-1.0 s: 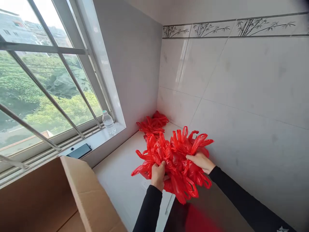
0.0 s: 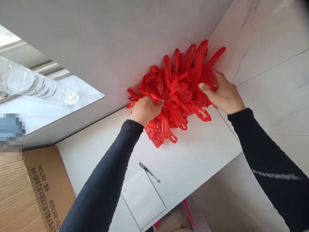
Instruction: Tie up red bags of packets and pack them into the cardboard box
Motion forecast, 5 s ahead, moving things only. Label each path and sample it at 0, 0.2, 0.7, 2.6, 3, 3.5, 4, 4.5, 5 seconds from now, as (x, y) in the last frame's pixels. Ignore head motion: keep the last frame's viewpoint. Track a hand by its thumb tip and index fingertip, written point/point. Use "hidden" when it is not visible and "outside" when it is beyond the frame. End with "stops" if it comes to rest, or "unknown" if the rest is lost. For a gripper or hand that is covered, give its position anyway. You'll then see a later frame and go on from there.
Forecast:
bunch of red plastic bags: (176, 93) (172, 102) stops
clear pen with black grip: (150, 173) (150, 173) (155, 174) (149, 194) (149, 194) (153, 170) (149, 207) (161, 189) (147, 184)
black pen cap: (143, 166) (143, 166) (143, 175) outside outside (139, 201) outside (134, 223) (134, 211)
left hand: (161, 102)/(157, 108) (147, 104)/(147, 111) (119, 173)/(120, 164) outside outside (125, 230)/(126, 218) (142, 222)/(143, 222) (128, 231)/outside (136, 206)/(137, 207)
right hand: (200, 87)/(208, 75) (198, 136)/(198, 129) (158, 176)/(158, 175) unknown

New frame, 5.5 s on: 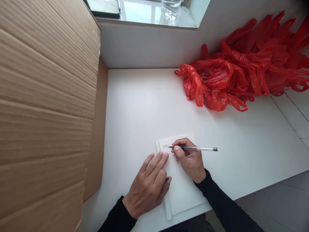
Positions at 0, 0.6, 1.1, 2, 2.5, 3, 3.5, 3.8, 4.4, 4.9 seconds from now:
clear pen with black grip: (193, 148) (201, 144) (198, 156) (192, 155) (191, 153) (191, 153) (191, 153) (193, 153) (195, 153) (192, 153)
black pen cap: (168, 179) (169, 183) (170, 186) (170, 182) stops
left hand: (167, 180)/(169, 183) (185, 212)/(189, 216) (170, 183)/(170, 187) (169, 177)/(169, 182) (170, 177)/(169, 183) (170, 177)/(169, 183) stops
right hand: (175, 146)/(174, 147) (184, 140)/(181, 141) (176, 151)/(174, 149) (172, 151)/(168, 150) stops

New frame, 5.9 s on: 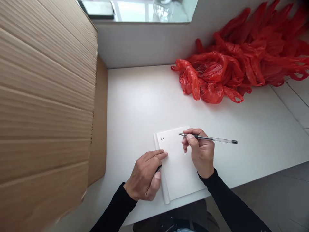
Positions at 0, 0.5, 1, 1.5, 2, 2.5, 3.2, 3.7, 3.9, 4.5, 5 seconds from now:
clear pen with black grip: (208, 139) (254, 206) (243, 218) (232, 217) (225, 136) (240, 126) stops
black pen cap: (159, 168) (185, 201) (194, 215) (198, 209) (219, 148) (229, 130) stops
red plastic bag of packets: (212, 87) (212, 87) (212, 87) (212, 87) (212, 87) (211, 84) (226, 111) (191, 175) (189, 180) (194, 189) (198, 195)
left hand: (161, 175)/(167, 169) (183, 198)/(179, 191) (194, 212)/(193, 210) (186, 206)/(189, 196) (170, 186)/(172, 167) unknown
right hand: (187, 136)/(184, 136) (204, 185)/(197, 186) (205, 205)/(196, 194) (204, 192)/(178, 190) (214, 132)/(220, 145) (214, 96)/(217, 93) (253, 109)/(245, 106) (223, 175)/(218, 173) (210, 175)/(209, 172) (211, 177)/(207, 173) (223, 184)/(216, 180)

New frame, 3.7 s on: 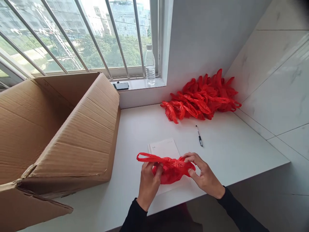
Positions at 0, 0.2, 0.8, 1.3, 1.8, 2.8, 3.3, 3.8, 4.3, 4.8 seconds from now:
red plastic bag of packets: (169, 169) (168, 173) (169, 175) (166, 173) (167, 177) (167, 174) (162, 182) (160, 185) stops
left hand: (162, 162)/(164, 161) (162, 169)/(164, 165) (159, 172)/(166, 167) (158, 171)/(160, 170) (153, 179)/(157, 177) (150, 183)/(153, 173) (144, 182)/(149, 177) (135, 175)/(138, 180) (142, 182)/(143, 176) (144, 177)/(143, 180)
right hand: (188, 167)/(184, 165) (181, 169)/(180, 166) (178, 166)/(178, 166) (179, 165)/(179, 166) (185, 175)/(187, 175) (201, 195)/(201, 176) (178, 184)/(184, 197) (184, 189)/(173, 188) (169, 183)/(168, 188) (180, 176)/(176, 183)

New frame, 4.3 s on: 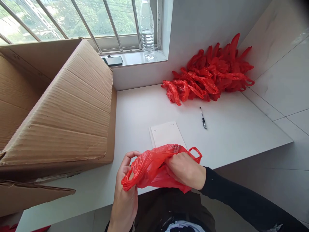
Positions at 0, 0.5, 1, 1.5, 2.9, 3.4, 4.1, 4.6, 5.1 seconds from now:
red plastic bag of packets: (159, 168) (161, 167) (158, 167) (159, 166) (177, 167) (191, 163) (179, 175) (174, 174) (176, 174)
left hand: (141, 168)/(142, 160) (144, 162)/(143, 164) (146, 167)/(145, 165) (145, 163)/(143, 162) (150, 174)/(148, 176) (155, 149)/(157, 171) (184, 168)/(195, 165) (173, 178)/(184, 167) (165, 176)/(172, 163)
right hand: (170, 165)/(169, 169) (181, 158)/(177, 164) (169, 161)/(163, 163) (168, 161)/(166, 163) (220, 156)/(217, 151) (239, 155)/(234, 143) (205, 181)/(198, 180) (183, 187)/(170, 156) (182, 165)/(179, 167)

